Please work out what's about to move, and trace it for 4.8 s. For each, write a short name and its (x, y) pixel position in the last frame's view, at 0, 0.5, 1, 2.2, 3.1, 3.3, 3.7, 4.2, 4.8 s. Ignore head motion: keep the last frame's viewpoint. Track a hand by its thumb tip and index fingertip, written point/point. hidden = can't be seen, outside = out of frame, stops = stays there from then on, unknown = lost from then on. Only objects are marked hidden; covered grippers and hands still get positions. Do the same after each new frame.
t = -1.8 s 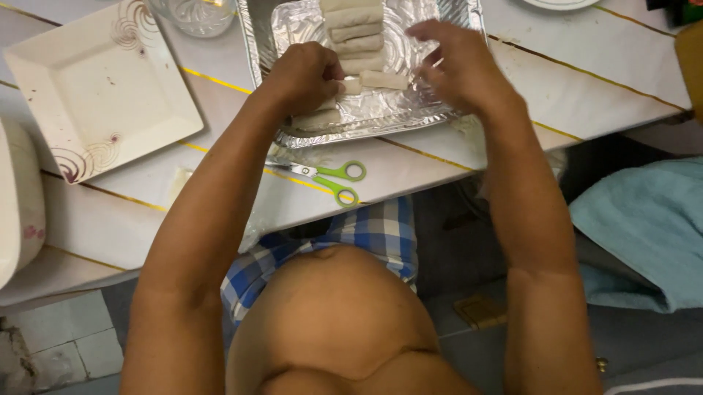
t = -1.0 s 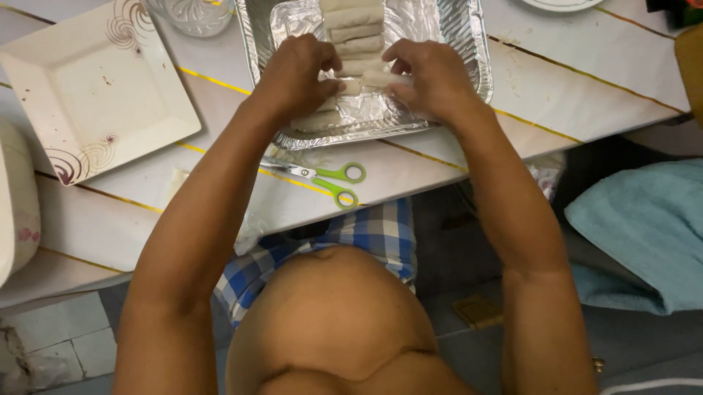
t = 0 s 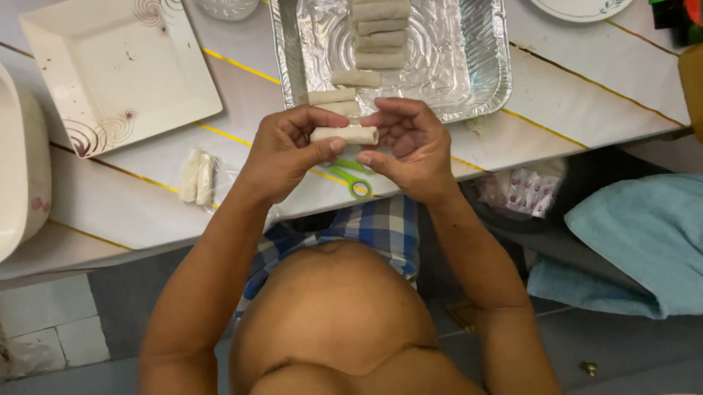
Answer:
pale uncooked spring roll: (345, 135) (323, 166) (251, 195) (196, 192) (202, 189) (202, 188) (203, 188) (205, 188) (221, 185)
clear plastic bag of spring rolls: (213, 183) (213, 183) (213, 183) (232, 210) (235, 211) (233, 211) (233, 210) (233, 212) (213, 192)
left hand: (346, 145)/(344, 120) (321, 185)/(314, 144) (251, 206)/(252, 179) (198, 192)/(191, 192) (215, 198)/(196, 193) (214, 196)/(198, 194) (213, 194)/(196, 194) (214, 193)/(199, 193) (216, 181)/(224, 185)
right hand: (360, 159)/(381, 100) (334, 176)/(338, 146) (259, 205)/(257, 155) (266, 234)/(256, 238) (274, 231)/(262, 236) (273, 233)/(263, 236) (273, 239)/(265, 240) (271, 243)/(265, 241) (270, 234)/(268, 203)

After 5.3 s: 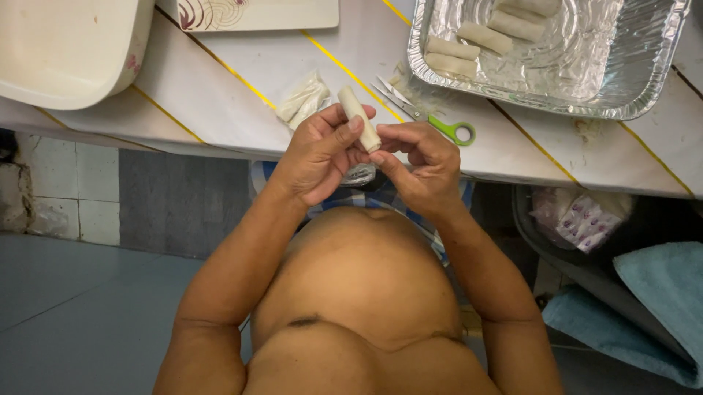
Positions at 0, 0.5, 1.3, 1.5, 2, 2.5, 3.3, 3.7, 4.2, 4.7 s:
pale uncooked spring roll: (359, 118) (360, 123) (353, 134) (350, 135) (353, 137) (358, 140) (358, 139) (358, 141) stops
left hand: (361, 119)/(370, 112) (364, 124)/(368, 120) (367, 143)/(363, 130) (365, 142)/(361, 130) (367, 141)/(359, 131) (376, 141)/(367, 135) (370, 136)/(363, 136) (369, 135)/(364, 138) (372, 132)/(367, 137) (371, 138)/(365, 145)
right hand: (372, 154)/(382, 127) (379, 150)/(384, 129) (381, 151)/(384, 135) (387, 143)/(396, 131) (375, 150)/(390, 136) (384, 146)/(392, 137) (381, 153)/(393, 143) (383, 148)/(388, 144) (380, 157)/(390, 147) (381, 156)/(387, 151)

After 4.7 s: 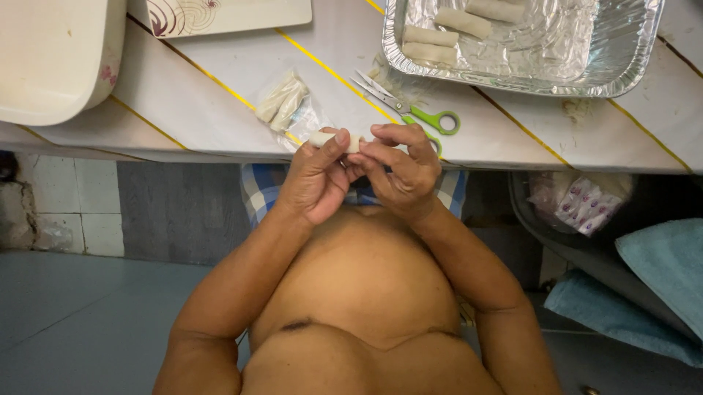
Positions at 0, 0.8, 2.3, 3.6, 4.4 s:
pale uncooked spring roll: (335, 142) (335, 140) (334, 142) (330, 165) (287, 100)
clear plastic bag of spring rolls: (293, 111) (293, 111) (293, 111) (293, 111) (304, 129)
left hand: (346, 134)/(342, 141) (350, 127)/(343, 140) (348, 140)/(340, 137) (345, 172)/(337, 154) (293, 108)/(278, 104)
right hand: (355, 151)/(361, 146) (356, 153)/(364, 145) (357, 151)/(365, 141) (344, 172)/(346, 152) (343, 160)/(334, 158)

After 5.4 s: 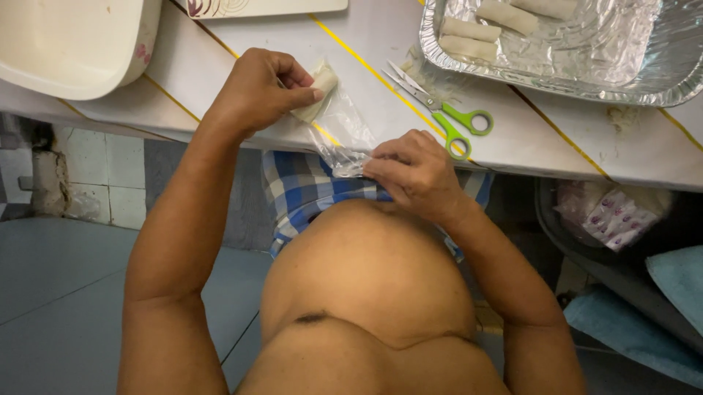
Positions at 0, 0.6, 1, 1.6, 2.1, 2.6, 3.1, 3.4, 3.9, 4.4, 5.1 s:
pale uncooked spring roll: (317, 88) (318, 88) (317, 81) (355, 104) (355, 119) (366, 121) (374, 130) (372, 137) (367, 143) (377, 131) (382, 134)
clear plastic bag of spring rolls: (335, 124) (338, 117) (315, 96) stops
left hand: (320, 94)/(311, 92) (321, 94)/(311, 91) (323, 85)/(312, 83) (360, 104)/(347, 99) (353, 125)/(351, 107) (367, 134)/(357, 118) (366, 142)/(357, 120) (369, 147)/(364, 110) (365, 154)/(366, 120) (367, 124)/(361, 127) (364, 116)/(364, 124)
right hand: (366, 166)/(368, 168) (383, 159)/(377, 159) (381, 160)/(394, 139) (354, 143)/(371, 102) (361, 161)/(388, 115) (370, 150)/(386, 120) (396, 145)/(388, 128) (381, 161)/(389, 134) (378, 165)/(386, 138) (390, 152)/(390, 123) (389, 153)/(389, 129)

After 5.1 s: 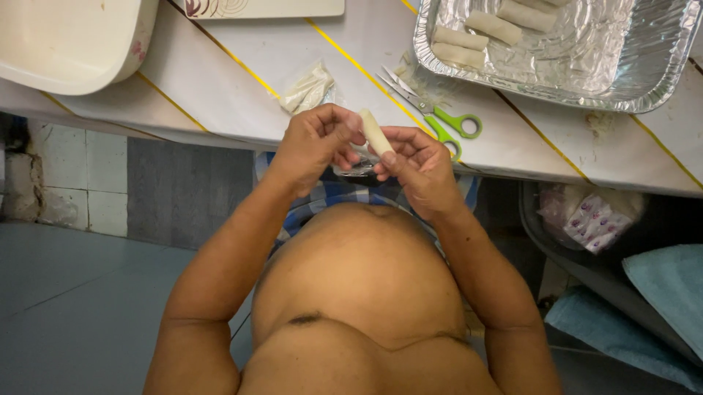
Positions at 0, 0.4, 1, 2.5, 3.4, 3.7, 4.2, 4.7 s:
pale uncooked spring roll: (377, 135) (375, 139) (410, 178) (377, 177) (531, 18) (551, 17) (534, 61) (533, 54)
clear plastic bag of spring rolls: (315, 97) (315, 97) (337, 116) (317, 124) (326, 117) (326, 108) (333, 108) (315, 106)
left hand: (360, 117)/(359, 126) (369, 131)/(366, 131) (353, 167)/(351, 164) (337, 161)/(338, 154) (334, 158)/(337, 154) (337, 154)/(340, 152) (342, 152)/(342, 150) (345, 160)/(345, 156)
right hand: (384, 154)/(383, 131) (381, 163)/(383, 135) (419, 193)/(421, 174) (389, 188)/(384, 162) (530, 25)/(547, 6) (550, 29)/(567, 14) (535, 75)/(547, 61) (346, 165)/(350, 131)

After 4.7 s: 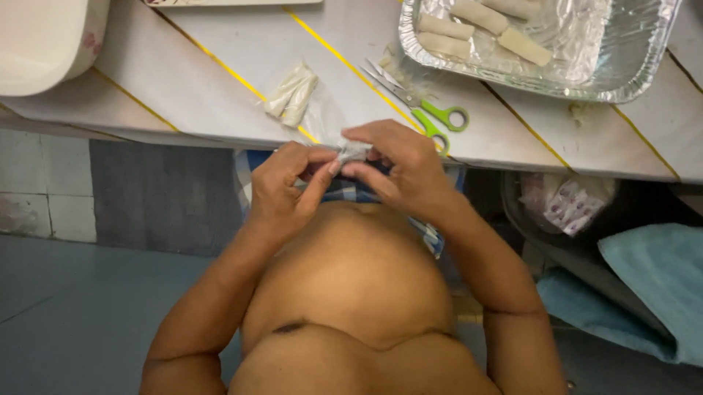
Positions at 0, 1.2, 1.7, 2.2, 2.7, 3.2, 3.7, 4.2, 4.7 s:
clear plastic bag of spring rolls: (309, 112) (300, 118) (304, 120) (305, 119) (308, 118) (309, 120) (318, 118) (330, 118) (337, 117)
left hand: (336, 163)/(337, 158) (284, 151)/(280, 142) (313, 152)/(298, 136) (297, 142)/(294, 137) (312, 155)/(310, 150) (312, 149)/(305, 142) (327, 148)/(321, 145) (333, 143)/(329, 140) (345, 141)/(334, 145)
right hand: (338, 168)/(341, 132) (316, 162)/(321, 144) (330, 135)/(327, 129) (330, 148)/(335, 135) (333, 121)/(336, 118) (331, 132)/(340, 124) (354, 119)/(361, 116) (384, 142)/(412, 115) (530, 60)/(552, 31)

